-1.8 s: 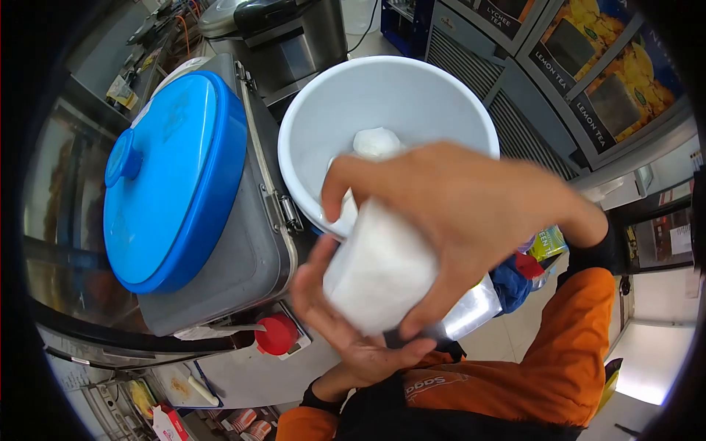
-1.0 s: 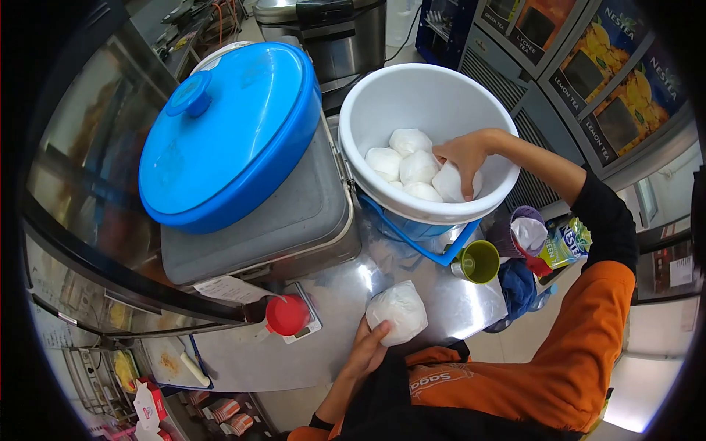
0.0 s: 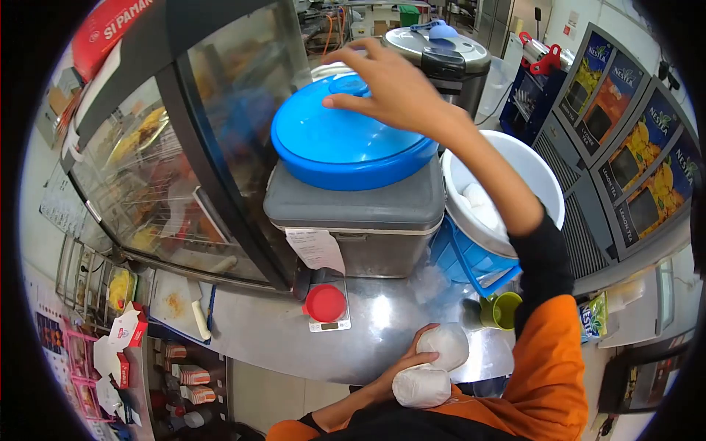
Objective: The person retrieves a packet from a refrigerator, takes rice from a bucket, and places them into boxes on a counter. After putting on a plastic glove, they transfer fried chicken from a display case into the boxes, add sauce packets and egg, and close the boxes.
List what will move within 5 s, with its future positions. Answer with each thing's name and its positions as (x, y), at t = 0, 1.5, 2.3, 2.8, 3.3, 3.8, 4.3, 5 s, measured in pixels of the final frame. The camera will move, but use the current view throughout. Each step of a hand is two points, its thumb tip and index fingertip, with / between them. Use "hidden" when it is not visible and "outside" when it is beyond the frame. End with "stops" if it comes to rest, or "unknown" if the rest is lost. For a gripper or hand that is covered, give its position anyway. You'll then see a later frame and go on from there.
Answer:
wrapped white rice ball: (445, 345) (299, 433) (128, 345) (126, 332) (125, 342) (108, 344) (119, 348) (117, 349)
wrapped white rice ball: (421, 387) outside (158, 429) (103, 372) (120, 371) (120, 378) (115, 376) (110, 374)
round blue bucket lid: (353, 130) (506, 198) stops
red and white takeaway box: (127, 329) (127, 329) (127, 329) (123, 331) (121, 346) (102, 349) (107, 348) (99, 347)
left hand: (437, 353)/(437, 328) outside/(303, 419) (155, 432)/(163, 416) (98, 366)/(106, 367) (113, 366)/(125, 373) (116, 375)/(120, 378) (120, 375)/(114, 373) (117, 363)/(116, 362)
right hand: (329, 101)/(333, 67) outside/(267, 417) (120, 343)/(127, 333) (128, 334)/(128, 335) (119, 337)/(125, 335) (108, 349)/(107, 339) (116, 353)/(120, 342) (119, 352)/(114, 341)

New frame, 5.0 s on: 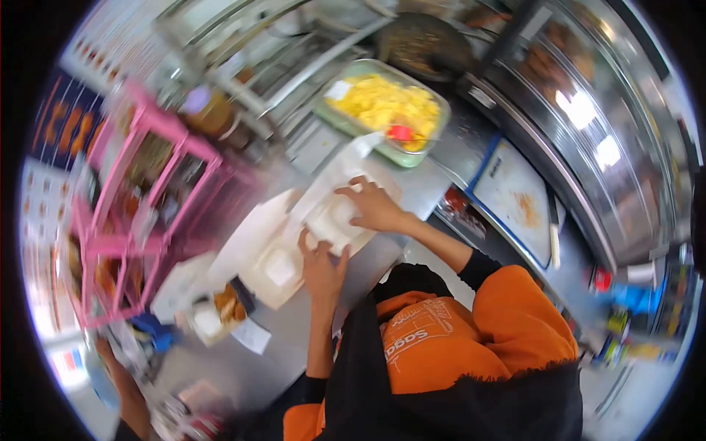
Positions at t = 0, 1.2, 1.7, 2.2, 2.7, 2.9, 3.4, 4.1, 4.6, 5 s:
left hand: (345, 249)/(331, 244) (565, 325)/(567, 322) (596, 306)/(597, 304) (608, 314)/(609, 312) (613, 316)/(617, 311) (619, 334)/(627, 327) (596, 357)/(602, 355) (585, 315)/(591, 310) (601, 299)/(607, 295) (618, 300)/(623, 297)
right hand: (351, 223)/(340, 193) (592, 311)/(590, 310) (611, 287)/(613, 290) (618, 287)/(618, 289) (625, 317)/(622, 315) (621, 335)/(622, 325) (603, 333)/(602, 320) (610, 270)/(598, 245) (626, 258)/(623, 227) (641, 263)/(640, 230)

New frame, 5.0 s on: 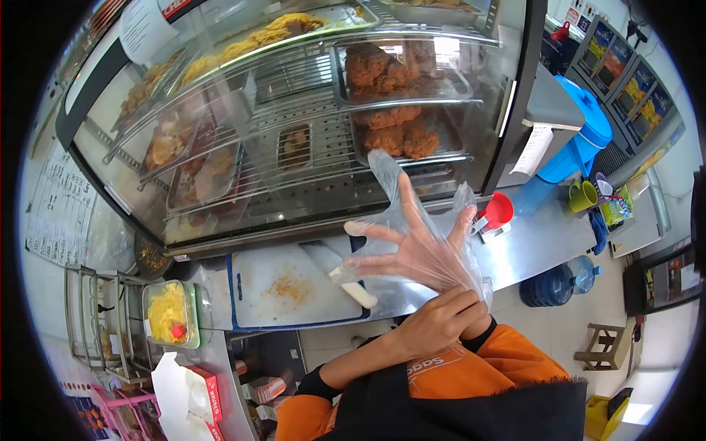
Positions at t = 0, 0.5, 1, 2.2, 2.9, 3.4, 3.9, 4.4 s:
sliding glass display door: (403, 110) (403, 110) (390, 110) (266, 130) stops
fried chicken piece: (420, 141) (420, 141) (420, 141) (432, 134) (277, 254) (180, 408) (177, 438) outside
left hand: (469, 321)/(478, 310) (520, 302)/(531, 295) (390, 253)/(387, 240) (383, 291)/(372, 279) (315, 354)/(306, 345) (219, 433)/(215, 429) (207, 438)/outside outside
right hand: (480, 204)/(399, 177) (544, 179)/(482, 138) (479, 107)/(517, 83) (443, 135)/(445, 123) (276, 239)/(274, 234) (167, 400)/(172, 394) (176, 438)/(174, 431) (193, 429)/(190, 432)

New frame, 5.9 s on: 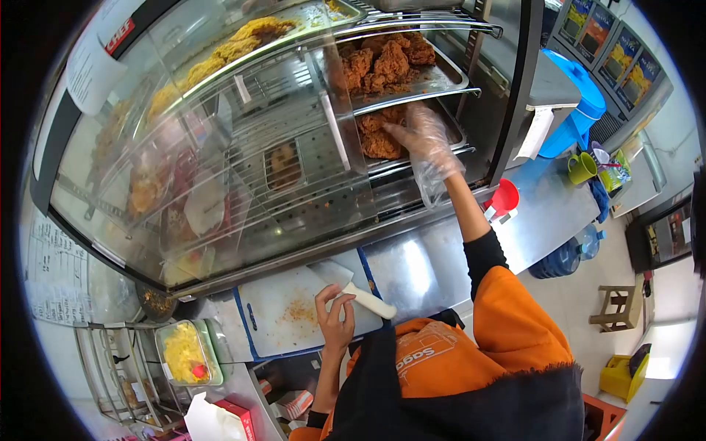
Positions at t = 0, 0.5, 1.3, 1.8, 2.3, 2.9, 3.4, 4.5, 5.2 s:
red and white takeaway box: (221, 420) (221, 420) (221, 420) (221, 420) (221, 420) (221, 420) (221, 420) (221, 420) outside
fried chicken piece: (419, 50) (419, 50) (419, 50) (413, 51) (430, 60) (449, 97) (307, 209) (218, 433) (233, 440)
fried chicken piece: (388, 119) (405, 131) (419, 133) (419, 133) (419, 133) (419, 133) hidden hidden hidden
left hand: (346, 300)/(351, 297) (370, 293)/(377, 289) (376, 292)/(382, 289) (372, 293)/(376, 289) (368, 292)/(372, 288) (371, 303)/(375, 299) (342, 342)/(344, 340) outside outside
right hand: (390, 128)/(405, 112) (413, 153)/(420, 130) (447, 113)/(451, 114) (414, 59)/(414, 38) (440, 59)/(444, 50) (482, 119)/(470, 101) (368, 196)/(341, 176) (226, 434)/(213, 431) (225, 439)/(218, 429)

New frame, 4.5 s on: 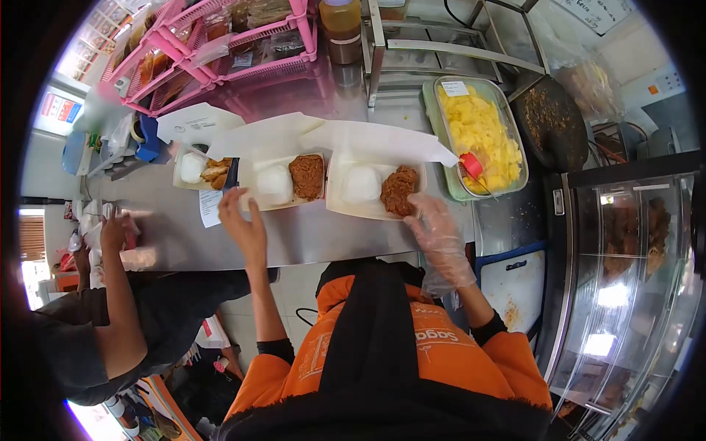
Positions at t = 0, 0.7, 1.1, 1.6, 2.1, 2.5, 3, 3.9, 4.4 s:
red and white takeaway box: (375, 180) (340, 183) stops
red and white takeaway box: (281, 176) (260, 193) stops
fried chicken piece: (400, 191) (363, 188) (363, 188) (363, 188) (355, 188) (365, 183) (377, 183) (372, 193) (372, 193)
left hand: (249, 200)/(243, 190) (226, 219)/(221, 198) (264, 190)/(255, 175) (310, 218)/(310, 212) (301, 239)/(302, 232) (302, 223)/(302, 216) (299, 218)/(300, 213) (311, 221)/(315, 209) (415, 208)/(427, 197)
right hand: (412, 219)/(417, 195) (378, 189)/(384, 169) (437, 210)/(437, 191) (434, 216)/(436, 196) (349, 209)/(355, 176) (364, 206)/(363, 186) (374, 160)/(372, 162) (386, 200)/(389, 193) (581, 290)/(591, 283)

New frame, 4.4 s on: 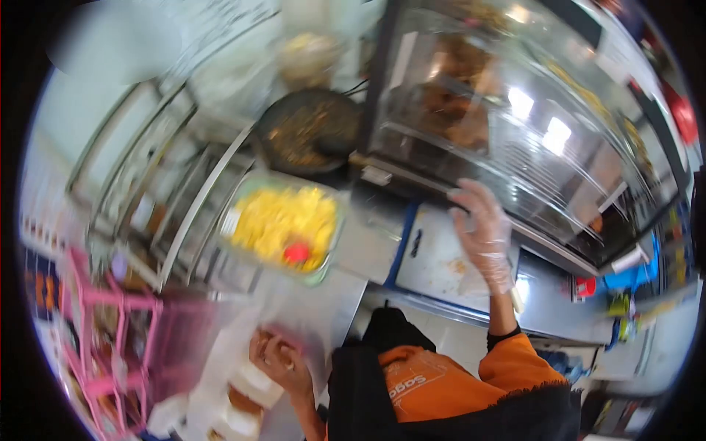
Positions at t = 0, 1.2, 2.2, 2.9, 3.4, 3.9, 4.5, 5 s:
white paper order receipt: hidden (598, 40) (569, 95) (261, 434) outside outside outside outside
right hand: (461, 214)/(459, 199) (619, 216)/(639, 216) (638, 238)/(642, 244) (373, 218)/(378, 214) (256, 351)/(245, 350) (258, 346)/(249, 342) (276, 328)/(270, 322) (281, 344)/(283, 330)

